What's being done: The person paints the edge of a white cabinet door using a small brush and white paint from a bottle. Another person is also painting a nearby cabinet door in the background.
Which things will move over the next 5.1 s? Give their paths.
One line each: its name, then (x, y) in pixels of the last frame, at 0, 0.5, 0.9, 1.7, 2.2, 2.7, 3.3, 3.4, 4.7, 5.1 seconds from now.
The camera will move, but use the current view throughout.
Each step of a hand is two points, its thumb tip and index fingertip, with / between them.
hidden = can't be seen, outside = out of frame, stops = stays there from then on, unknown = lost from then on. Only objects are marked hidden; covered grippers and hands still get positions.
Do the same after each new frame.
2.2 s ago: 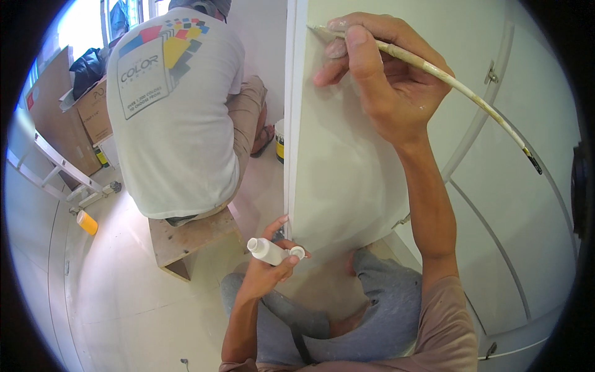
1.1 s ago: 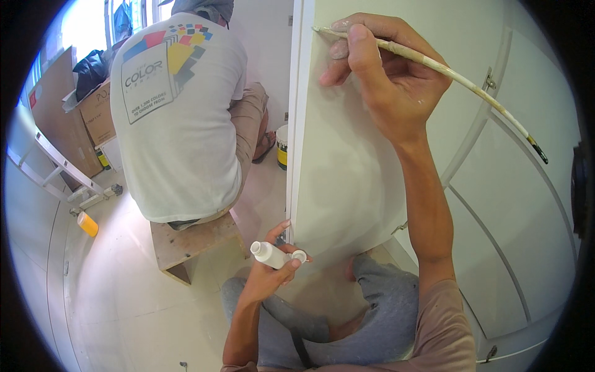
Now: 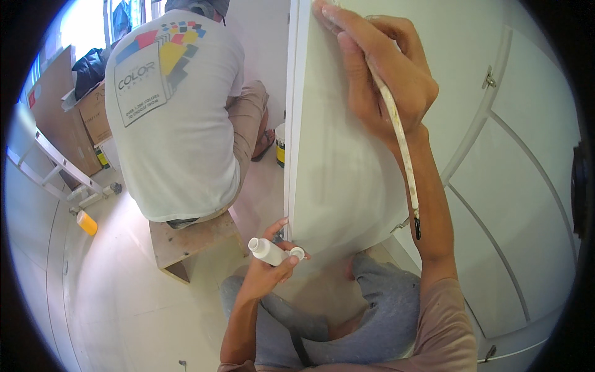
thin paintbrush: (397, 126) (405, 123) (379, 164) (355, 256) (418, 241) (409, 230) (401, 246) (401, 245) (383, 209) (397, 153)
small white plastic bottle: (268, 251) (269, 247) (268, 249) (259, 265) (269, 269) (277, 269) (278, 289) (280, 289) (277, 285) (271, 265)
white bottle cap: (297, 254) (298, 250) (297, 251) (289, 264) (300, 267) (307, 256) (311, 262) (312, 261) (309, 259) (300, 249)
left hand: (299, 255)/(285, 220) (298, 253)/(285, 218) (298, 254)/(284, 219) (291, 265)/(287, 248) (306, 270)/(300, 263) (315, 267)/(305, 253) (330, 280)/(309, 249) (330, 277)/(312, 247) (327, 274)/(308, 247) (311, 261)/(299, 241)
right hand: (341, 28)/(338, 7) (367, 55)/(353, 34) (336, 100)/(328, 77) (333, 241)/(329, 233) (359, 238)/(358, 233) (368, 238)/(364, 234) (350, 256)/(347, 248) (350, 256)/(346, 248) (354, 229)/(351, 230) (374, 154)/(367, 139)

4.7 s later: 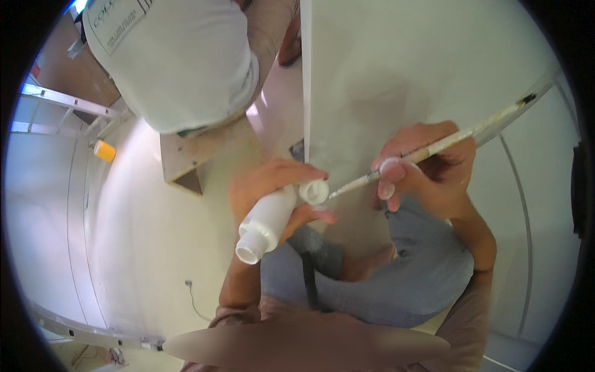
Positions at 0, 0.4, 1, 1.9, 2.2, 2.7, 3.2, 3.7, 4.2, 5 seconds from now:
thin paintbrush: (435, 148) (481, 60) (489, 8) hidden hidden hidden hidden outside hidden hidden
small white plastic bottle: (267, 221) (272, 188) (282, 191) (285, 191) (284, 190) (285, 190) (285, 191) (285, 192) (288, 191) (291, 193)
white bottle cap: (315, 192) (311, 173) (320, 179) (325, 180) (326, 180) (327, 179) (328, 180) (329, 181) (332, 181) (336, 183)
left hand: (336, 216)/(317, 175) (323, 190)/(312, 162) (330, 196)/(321, 169) (339, 198)/(330, 168) (339, 200)/(331, 170) (340, 199)/(333, 169) (343, 201)/(335, 169) (344, 203)/(335, 169) (345, 203)/(338, 170) (349, 205)/(341, 171)
right hand: (384, 166)/(380, 165) (438, 46)/(426, 16) outside unknown

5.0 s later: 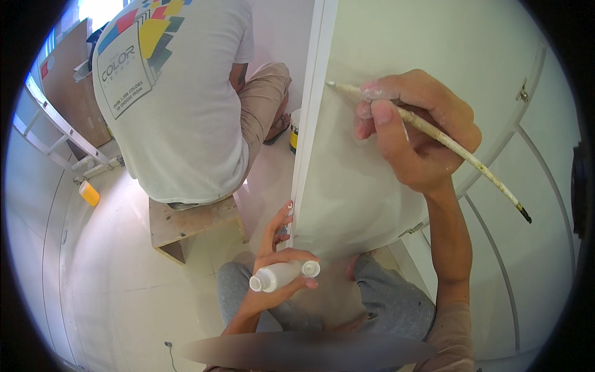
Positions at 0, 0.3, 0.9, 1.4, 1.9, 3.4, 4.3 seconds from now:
thin paintbrush: (439, 136) (438, 143) (428, 156) (432, 150) (434, 149) (417, 178) (377, 292)
small white plastic bottle: (275, 276) (275, 276) (274, 277) (277, 277) (276, 278) (273, 279) (265, 313)
white bottle cap: (311, 269) (311, 269) (310, 269) (313, 269) (311, 272) (307, 273) (295, 286)
right hand: (382, 93)/(368, 77) (380, 103)/(368, 88) (375, 118)/(366, 105) (378, 112)/(369, 97) (386, 105)/(375, 89) (363, 140)/(354, 130) (313, 292)/(316, 279)

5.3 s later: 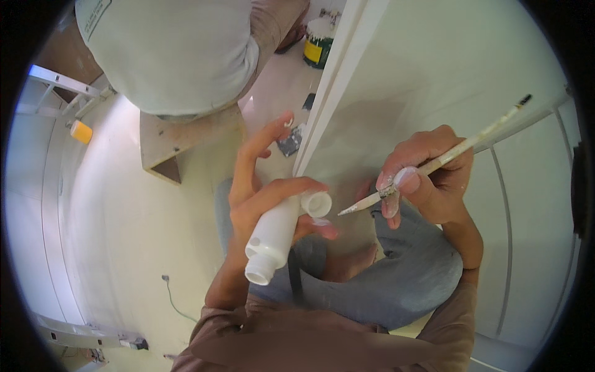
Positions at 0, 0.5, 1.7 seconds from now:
thin paintbrush: (437, 163) (514, 142) (456, 217)
small white plastic bottle: (272, 238) (280, 205) (297, 240)
white bottle cap: (317, 204) (324, 179) (324, 194)
left hand: (338, 231)/(317, 185) (345, 209)/(324, 164) (355, 205)/(319, 171)
right hand: (392, 181)/(385, 183) (458, 133)/(451, 120) (357, 202)/(361, 187)

